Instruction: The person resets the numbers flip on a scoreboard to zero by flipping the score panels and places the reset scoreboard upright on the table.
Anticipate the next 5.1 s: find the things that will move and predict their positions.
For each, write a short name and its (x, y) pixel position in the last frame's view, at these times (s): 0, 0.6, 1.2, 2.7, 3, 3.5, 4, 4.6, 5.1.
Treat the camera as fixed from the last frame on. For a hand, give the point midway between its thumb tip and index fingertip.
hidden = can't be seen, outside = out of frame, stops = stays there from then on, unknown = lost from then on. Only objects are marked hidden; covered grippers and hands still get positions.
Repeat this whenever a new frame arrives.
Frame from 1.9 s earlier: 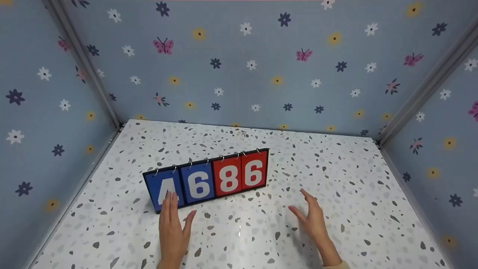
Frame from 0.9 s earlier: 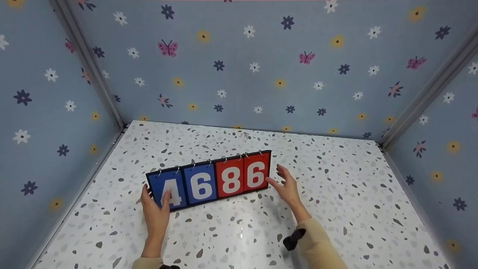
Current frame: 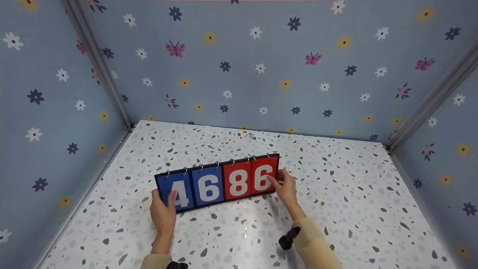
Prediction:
flip scoreboard with blue and red number cards: (220, 183) (230, 189) (248, 198) (268, 205) stops
left hand: (164, 187) (173, 191) (190, 192) (211, 193) stops
right hand: (265, 171) (276, 181) (294, 197) (321, 208) (317, 208) (317, 210) (327, 208) (334, 206) (339, 195)

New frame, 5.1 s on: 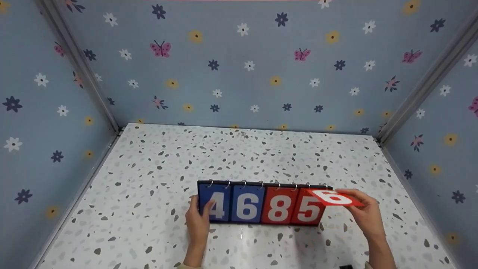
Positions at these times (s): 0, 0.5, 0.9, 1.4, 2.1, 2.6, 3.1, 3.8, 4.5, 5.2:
right hand: (332, 191) (327, 168) (321, 161) (317, 164) (331, 179) (320, 196) (318, 199) (320, 201) (327, 203) (333, 190)

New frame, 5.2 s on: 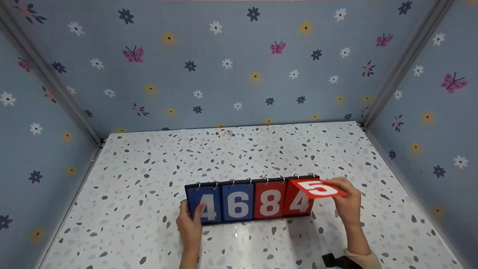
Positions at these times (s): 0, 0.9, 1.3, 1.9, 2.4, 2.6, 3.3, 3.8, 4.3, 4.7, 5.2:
right hand: (319, 180) (306, 154) (304, 155) (313, 162) (316, 182) (310, 187) (305, 191) (305, 192) (312, 193) (319, 193) (318, 187)

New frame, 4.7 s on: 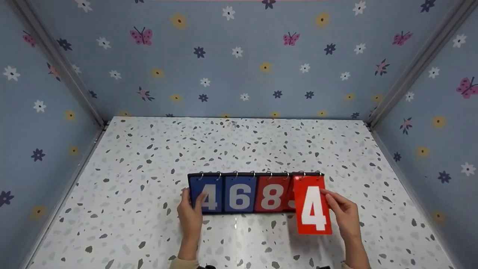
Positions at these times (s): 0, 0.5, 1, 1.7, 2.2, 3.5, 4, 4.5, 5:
right hand: (321, 190) (322, 184) (321, 165) (315, 154) (312, 151) (311, 186) (306, 188) (307, 189) (314, 189)

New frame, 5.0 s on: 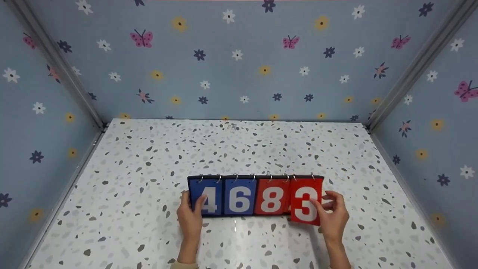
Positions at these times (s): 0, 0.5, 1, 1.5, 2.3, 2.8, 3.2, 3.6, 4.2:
right hand: (314, 192) (317, 194) (322, 193) (322, 175) (314, 152) (314, 153) (319, 162) (319, 178) (311, 188)

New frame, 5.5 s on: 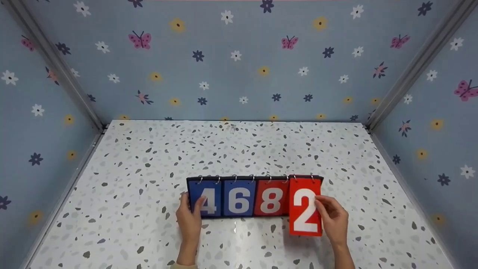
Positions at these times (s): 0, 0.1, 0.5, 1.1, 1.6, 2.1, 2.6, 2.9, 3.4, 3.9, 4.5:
right hand: (313, 195) (314, 195) (319, 190) (319, 170) (312, 155) (308, 154) (318, 170) (319, 180) (311, 190) (307, 193) (315, 195)

